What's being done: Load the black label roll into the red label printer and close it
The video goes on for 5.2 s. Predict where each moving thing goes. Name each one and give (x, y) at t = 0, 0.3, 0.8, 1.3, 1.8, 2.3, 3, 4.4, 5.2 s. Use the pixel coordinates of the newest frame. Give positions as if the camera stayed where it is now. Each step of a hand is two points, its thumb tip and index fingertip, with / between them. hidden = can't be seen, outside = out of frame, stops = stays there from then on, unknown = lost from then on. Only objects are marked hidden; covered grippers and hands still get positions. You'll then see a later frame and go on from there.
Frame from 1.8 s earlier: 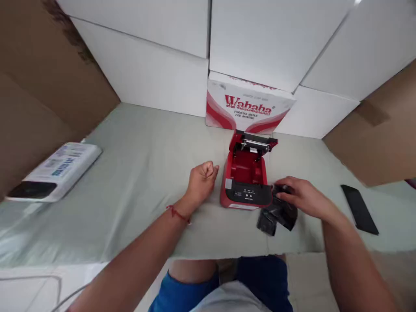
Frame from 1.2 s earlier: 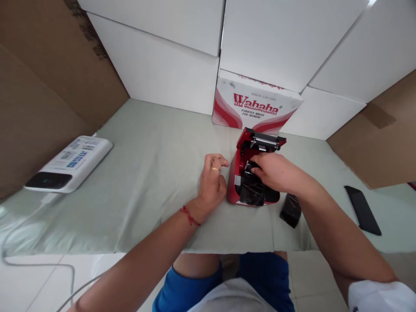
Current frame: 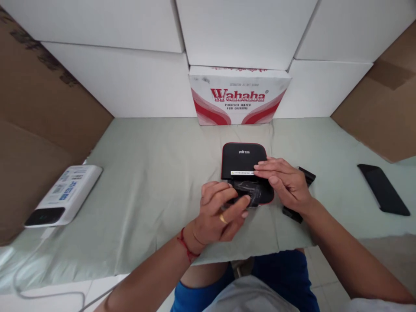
black label roll: (247, 190) (245, 183) (247, 173) (244, 178) (259, 162) (278, 170) (274, 172) stops
black label roll: (304, 180) (304, 180) (304, 180) (304, 180) (304, 180) (304, 180) (300, 179) (260, 182) (260, 182)
left hand: (241, 210)/(250, 200) (214, 186)/(221, 164) (228, 178)/(211, 142) (231, 183)/(218, 143) (229, 182)/(217, 144) (229, 181)/(219, 144) (230, 181)/(228, 147) (231, 181)/(222, 141) (218, 177)/(233, 175)
right hand: (269, 179)/(251, 178) (272, 178)/(253, 175) (258, 186)/(254, 167) (255, 176)/(242, 177) (312, 132)/(311, 126) (294, 183)/(282, 179) (298, 175)/(299, 172) (279, 127)/(276, 111) (283, 183)/(262, 177)

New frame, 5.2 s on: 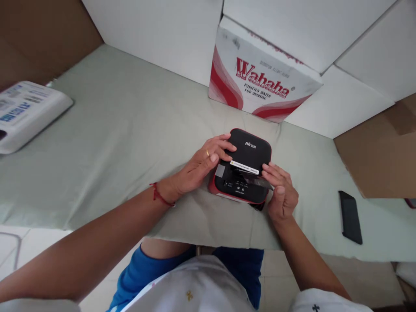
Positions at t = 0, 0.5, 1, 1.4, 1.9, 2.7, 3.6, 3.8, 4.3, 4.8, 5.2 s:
red label printer with black lid: (243, 166) (237, 169) (237, 165) (240, 164) (240, 164) (240, 164) (240, 164) (240, 164) (246, 158) (244, 164) (245, 166)
black label roll: (270, 174) (270, 174) (270, 174) (270, 174) (270, 174) (274, 169) (244, 167) (242, 170) (239, 177) (242, 190) (241, 173)
black label roll: (252, 180) (249, 187) (242, 174) (257, 161) (306, 183) (290, 192) stops
left hand: (218, 161)/(232, 165) (224, 171)/(229, 126) (224, 165)/(231, 136) (208, 159)/(208, 160) (207, 166)/(208, 166) (214, 136)/(204, 155) (214, 163)/(223, 154) (236, 208)/(243, 194) (220, 202)/(234, 208) (224, 204)/(237, 205) (213, 169)/(231, 156)
right hand: (277, 188)/(258, 176) (242, 203)/(247, 177) (255, 196)/(245, 187) (333, 150)/(323, 157) (340, 193)/(339, 184) (270, 172)/(268, 164) (245, 163)/(244, 163) (244, 164)/(242, 167) (272, 127)/(269, 117) (261, 181)/(248, 169) (264, 184)/(250, 171)

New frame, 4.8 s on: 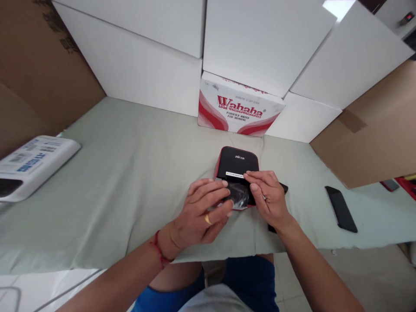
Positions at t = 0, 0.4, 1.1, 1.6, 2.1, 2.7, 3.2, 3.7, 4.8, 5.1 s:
black label roll: (238, 196) (235, 181) (235, 190) (230, 183) (250, 170) (262, 183) (260, 189) stops
black label roll: (283, 190) (283, 190) (283, 190) (283, 190) (283, 190) (283, 190) (280, 194) (294, 224) (238, 191) (239, 190)
left hand: (225, 210)/(235, 207) (211, 181)/(224, 168) (219, 183)/(214, 138) (221, 186)/(221, 145) (201, 167)/(199, 166) (202, 172)/(200, 174) (206, 154)/(204, 147) (204, 175)/(206, 176) (229, 211)/(241, 207) (231, 214)/(244, 208)
right hand: (252, 185)/(241, 177) (255, 188)/(242, 178) (240, 194)/(235, 184) (242, 204)/(234, 196) (311, 156)/(310, 186) (269, 211)/(260, 202) (279, 185)/(278, 181) (297, 231)/(278, 222) (251, 152)/(246, 151) (266, 144)/(259, 138)

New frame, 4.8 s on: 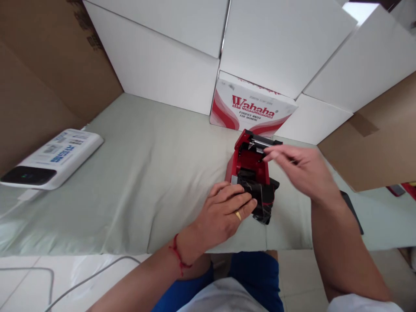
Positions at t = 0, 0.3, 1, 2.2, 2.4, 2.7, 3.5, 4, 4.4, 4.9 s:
black label roll: (273, 187) (273, 187) (273, 187) (273, 187) (273, 187) (273, 187) (273, 187) (274, 180) (265, 179) (251, 178)
black label roll: (255, 188) (255, 187) (257, 187) (247, 180) (252, 175) (269, 167) (278, 216) stops
left hand: (247, 206)/(258, 203) (248, 209)/(261, 204) (226, 174)/(236, 165) (235, 182)/(231, 142) (232, 169)/(227, 142) (216, 166)/(215, 165) (225, 162)/(209, 163) (228, 160)/(209, 163) (228, 161)/(211, 163) (231, 185)/(238, 175)
right hand: (269, 151)/(262, 150) (283, 144)/(273, 138) (276, 186)/(264, 179) (262, 205)/(252, 192) (269, 184)/(260, 177) (336, 149)/(330, 150) (295, 215)/(287, 208) (272, 181)/(268, 175) unknown

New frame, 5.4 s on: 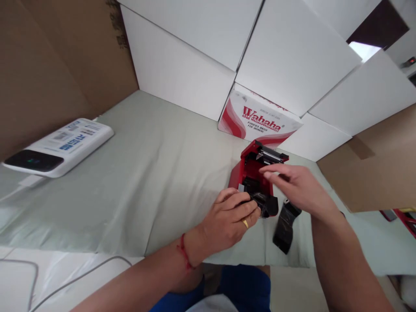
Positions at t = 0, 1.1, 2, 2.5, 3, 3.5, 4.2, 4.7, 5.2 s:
red label printer with black lid: (255, 176) (256, 187) (251, 186) (251, 182) stops
black label roll: (255, 191) (259, 197) (257, 202) (254, 187) (296, 196) (279, 208) (270, 230) stops
black label roll: (287, 221) (287, 221) (287, 221) (287, 221) (287, 221) (287, 221) (310, 231) (259, 196) (255, 196)
left hand: (253, 216)/(261, 215) (240, 177)/(251, 172) (239, 193)/(240, 149) (241, 183)/(241, 154) (222, 178)/(222, 179) (223, 177)/(223, 178) (233, 173)/(216, 173) (233, 174)/(220, 174) (233, 174)/(221, 175)
right hand: (263, 172)/(256, 173) (270, 189)/(257, 187) (262, 205)/(256, 195) (265, 200)/(260, 194) (356, 179)/(363, 208) (286, 238)/(271, 224) (304, 230)/(296, 222) (255, 183)/(249, 183) (249, 183)/(245, 183)

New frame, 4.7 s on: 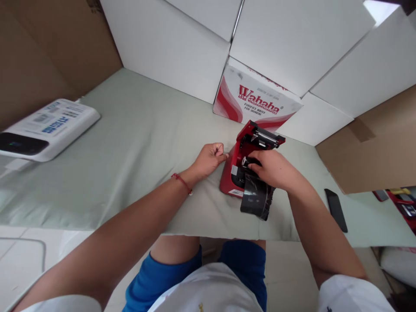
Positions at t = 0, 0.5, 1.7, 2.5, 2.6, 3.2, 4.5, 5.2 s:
red label printer with black lid: (248, 163) (248, 163) (254, 170) (249, 167) stops
black label roll: (266, 206) (266, 206) (266, 206) (266, 206) (266, 206) (266, 206) (266, 206) (274, 179)
black label roll: (254, 176) (251, 176) (261, 180) (261, 180) (261, 180) (249, 186) (295, 187) (281, 216)
left hand: (229, 156)/(215, 156) (229, 156)/(217, 157) (248, 126)/(255, 144) (235, 169)/(250, 166) (237, 174)/(248, 159) (233, 172)/(236, 136) (220, 169)/(220, 170) (220, 169)/(221, 169)
right hand: (251, 165)/(246, 165) (245, 165)/(241, 165) (294, 192)/(294, 174) (267, 189)/(259, 169) (257, 203)/(264, 169) (253, 202)/(249, 187) (306, 204)/(301, 198) (272, 181)/(268, 173)

